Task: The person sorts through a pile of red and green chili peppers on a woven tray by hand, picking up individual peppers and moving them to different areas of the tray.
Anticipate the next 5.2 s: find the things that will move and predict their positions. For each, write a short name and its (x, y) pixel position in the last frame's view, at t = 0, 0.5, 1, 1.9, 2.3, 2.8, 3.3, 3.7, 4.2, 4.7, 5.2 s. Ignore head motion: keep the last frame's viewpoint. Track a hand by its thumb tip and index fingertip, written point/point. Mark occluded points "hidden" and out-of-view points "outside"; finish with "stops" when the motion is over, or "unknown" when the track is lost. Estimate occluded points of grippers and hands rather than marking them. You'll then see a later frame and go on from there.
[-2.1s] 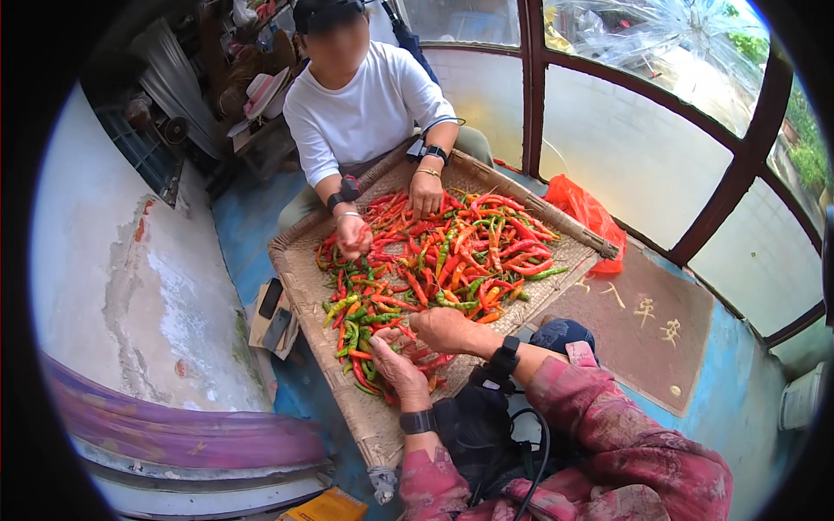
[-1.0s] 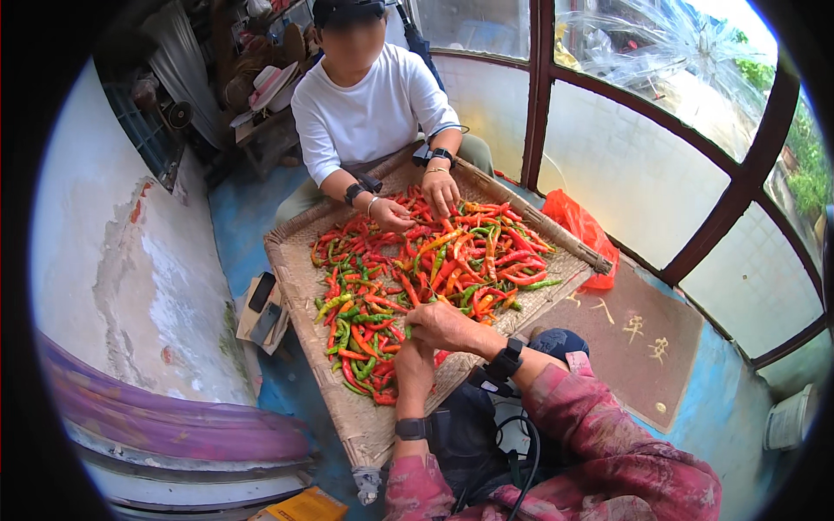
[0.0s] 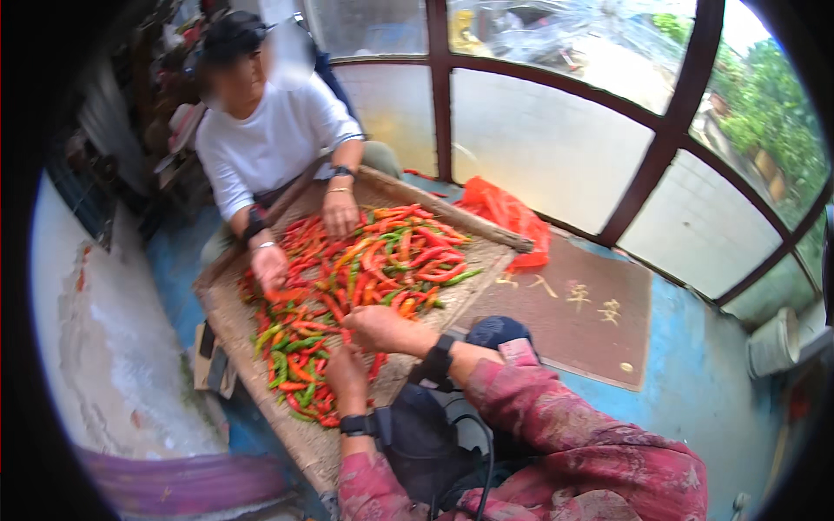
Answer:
red chili: hidden (310, 350) (351, 249) hidden hidden hidden hidden hidden hidden hidden hidden
slender red chili: hidden hidden hidden hidden hidden hidden hidden hidden (351, 347) (349, 326) hidden
left hand: (354, 353)/(354, 351) (325, 354)/(307, 349) (330, 352)/(310, 335) (335, 355)/(324, 344) (340, 370)/(334, 357) (350, 378)/(344, 360) (348, 378)/(342, 360) (347, 372)/(339, 358) (353, 364)/(345, 352) (348, 369)/(342, 356) (324, 352)/(324, 344)
right hand: (358, 338)/(359, 330) (339, 364)/(340, 356) (362, 271)/(365, 244) (353, 337)/(354, 331) (355, 358)/(352, 351) (361, 372)/(364, 365) (363, 366)/(366, 361) (367, 338)/(374, 335) (363, 330)/(358, 315) (356, 306)/(361, 303) (352, 350)/(331, 330)

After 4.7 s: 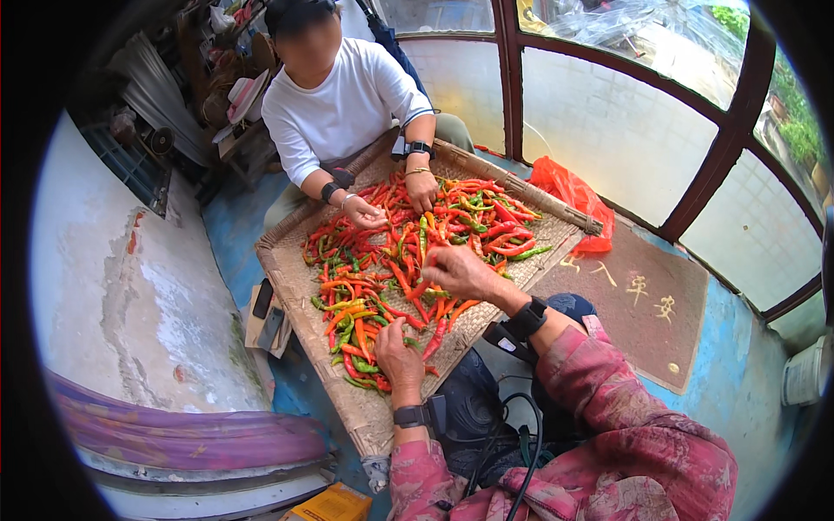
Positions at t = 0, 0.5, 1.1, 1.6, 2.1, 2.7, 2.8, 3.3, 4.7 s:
long green chili: hidden (386, 334) (377, 342) (375, 343) (365, 319) (382, 318) (391, 308) hidden hidden
left hand: (409, 334)/(404, 321) (388, 315)/(388, 307) (382, 322)/(379, 314) (374, 331)/(373, 323) (394, 332)/(393, 323) (396, 331)/(399, 325) (400, 326)/(402, 321) (382, 329)/(382, 322) (410, 315)/(397, 306)
right hand: (426, 271)/(431, 269) (417, 315)/(398, 293) (411, 334)/(393, 314) (408, 339)/(399, 326) (405, 336)/(405, 323) (401, 333)/(406, 329) (397, 326)/(408, 323) (421, 245)/(431, 229) (423, 256)/(431, 250)

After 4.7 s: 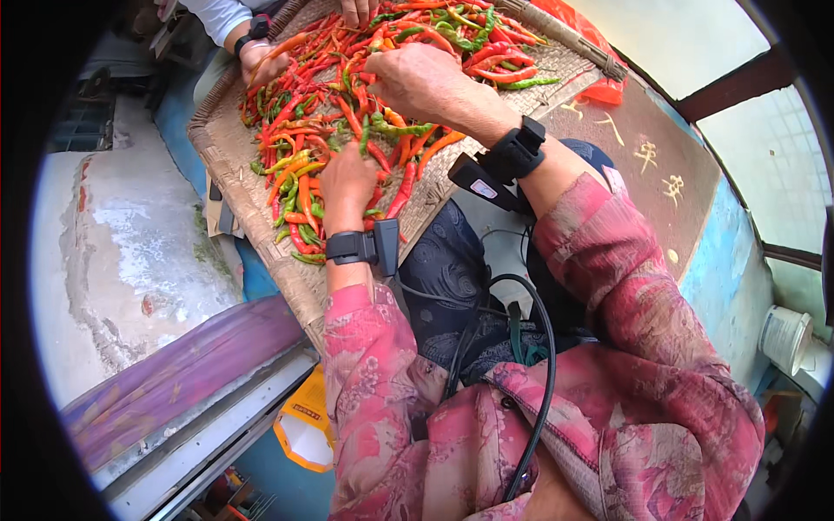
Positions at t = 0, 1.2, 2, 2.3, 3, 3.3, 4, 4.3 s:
small red chili: hidden hidden (356, 165) (341, 177) hidden hidden hidden hidden
left hand: (371, 160)/(355, 151) (289, 191)/(304, 160) (353, 175)/(347, 174) (347, 175)/(332, 167) (392, 148)/(367, 134) (391, 154)/(379, 144) (355, 160)/(344, 160) (379, 171)/(368, 165)
right hand: (377, 83)/(388, 75) (345, 187)/(349, 180) (369, 144)/(361, 135) (371, 165)/(377, 155) (387, 104)/(386, 91) (392, 140)/(387, 130) (350, 149)/(373, 159) (373, 77)/(388, 75)

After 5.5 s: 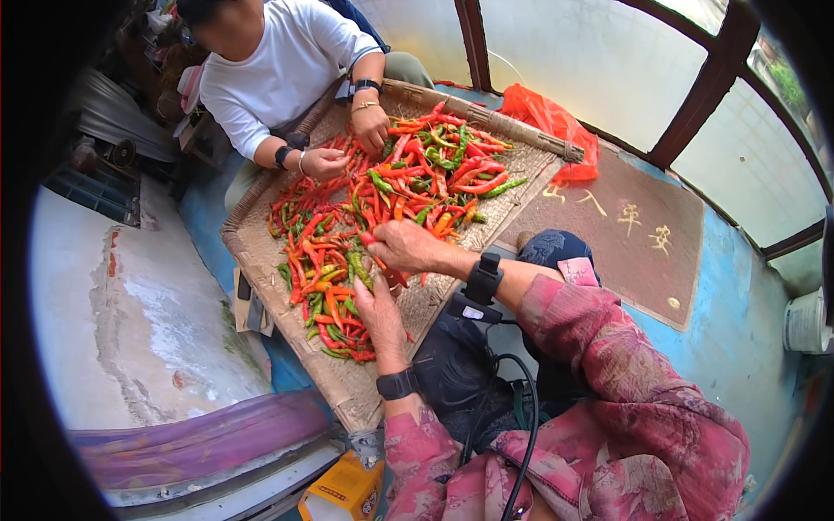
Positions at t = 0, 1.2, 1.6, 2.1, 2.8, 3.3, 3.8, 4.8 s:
small green chili: hidden hidden hidden hidden (367, 294) (363, 297) (338, 283) hidden
left hand: (377, 270)/(377, 262) (343, 320)/(329, 306) (339, 317)/(331, 312) (340, 315)/(330, 312) (375, 306)/(365, 303) (367, 309)/(353, 302) (345, 293)/(338, 295) (341, 288)/(339, 284)
right hand: (372, 245)/(385, 245) (367, 281)/(375, 271) (374, 292)/(379, 286) (347, 241)/(362, 259) (364, 247)/(366, 244) (389, 271)/(386, 265) (348, 256)/(364, 243) (366, 284)/(362, 277)

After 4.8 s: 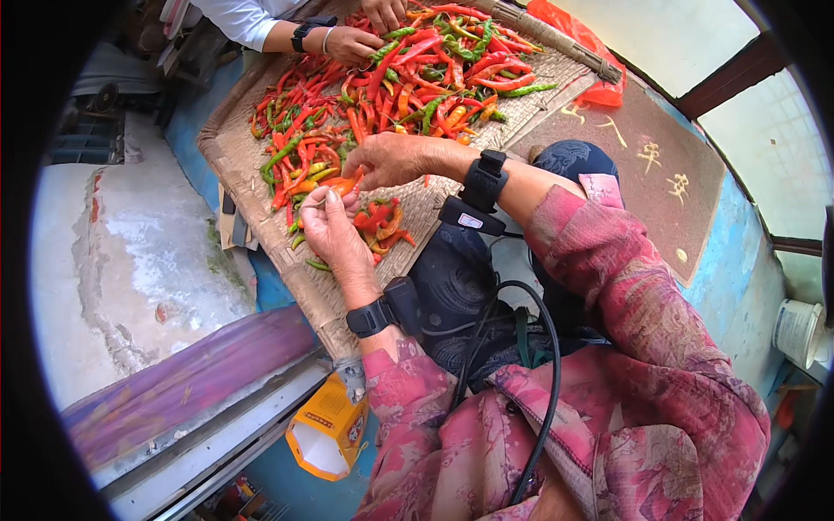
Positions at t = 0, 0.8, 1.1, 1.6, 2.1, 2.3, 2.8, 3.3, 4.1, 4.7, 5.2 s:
short red chili: hidden (351, 190) (365, 175) hidden hidden hidden hidden hidden hidden hidden hidden
curved orange chili: hidden hidden hidden (375, 191) (344, 196) (345, 204) hidden hidden hidden hidden hidden
orange-red chili: hidden hidden hidden hidden hidden hidden hidden (369, 216) (352, 144) hidden hidden
left hand: (328, 191)/(326, 186) (381, 208)/(375, 204) (355, 210)/(348, 203) (374, 201)/(368, 189) (354, 191)/(349, 184) (353, 199)/(347, 192) (360, 199)/(352, 189) (381, 229)/(363, 215) (335, 221)/(328, 215) (351, 202)/(345, 201) (343, 211)/(340, 207)
right hand: (358, 186)/(354, 178) (397, 205)/(397, 193) (387, 163)/(393, 155) (388, 168)/(381, 155) (367, 188)/(369, 178) (369, 189)/(375, 180) (366, 145)/(377, 135) (361, 108)/(374, 116) (368, 132)/(377, 131) (356, 189)/(367, 190) (360, 161)/(363, 158)

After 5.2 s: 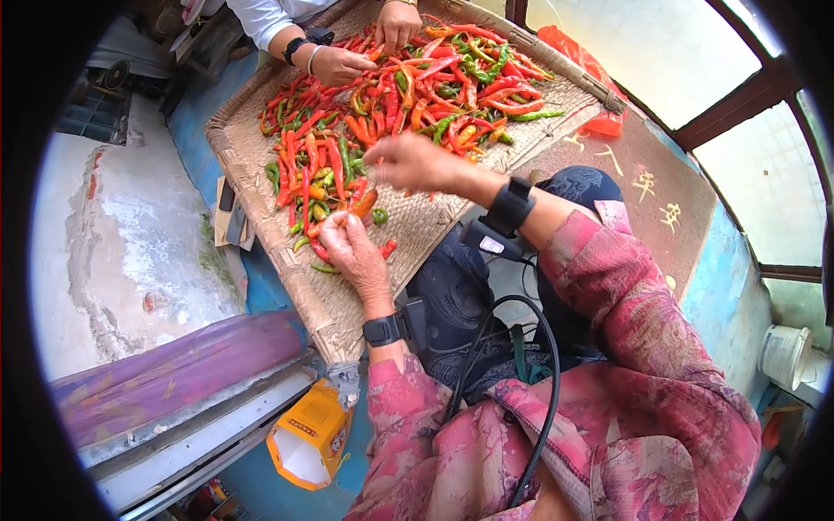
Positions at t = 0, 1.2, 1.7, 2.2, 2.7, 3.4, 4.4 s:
left hand: (347, 220)/(345, 216) (374, 222)/(369, 223) (345, 228)/(343, 217) (344, 220)/(326, 211) (337, 200)/(318, 196) (345, 181)/(328, 178) (345, 214)/(317, 195)
right hand: (370, 171)/(372, 170) (370, 208)/(387, 214) (371, 185)/(366, 172) (379, 195)/(384, 185) (366, 176)/(367, 169) (379, 175)/(389, 173) (384, 186)/(387, 181)

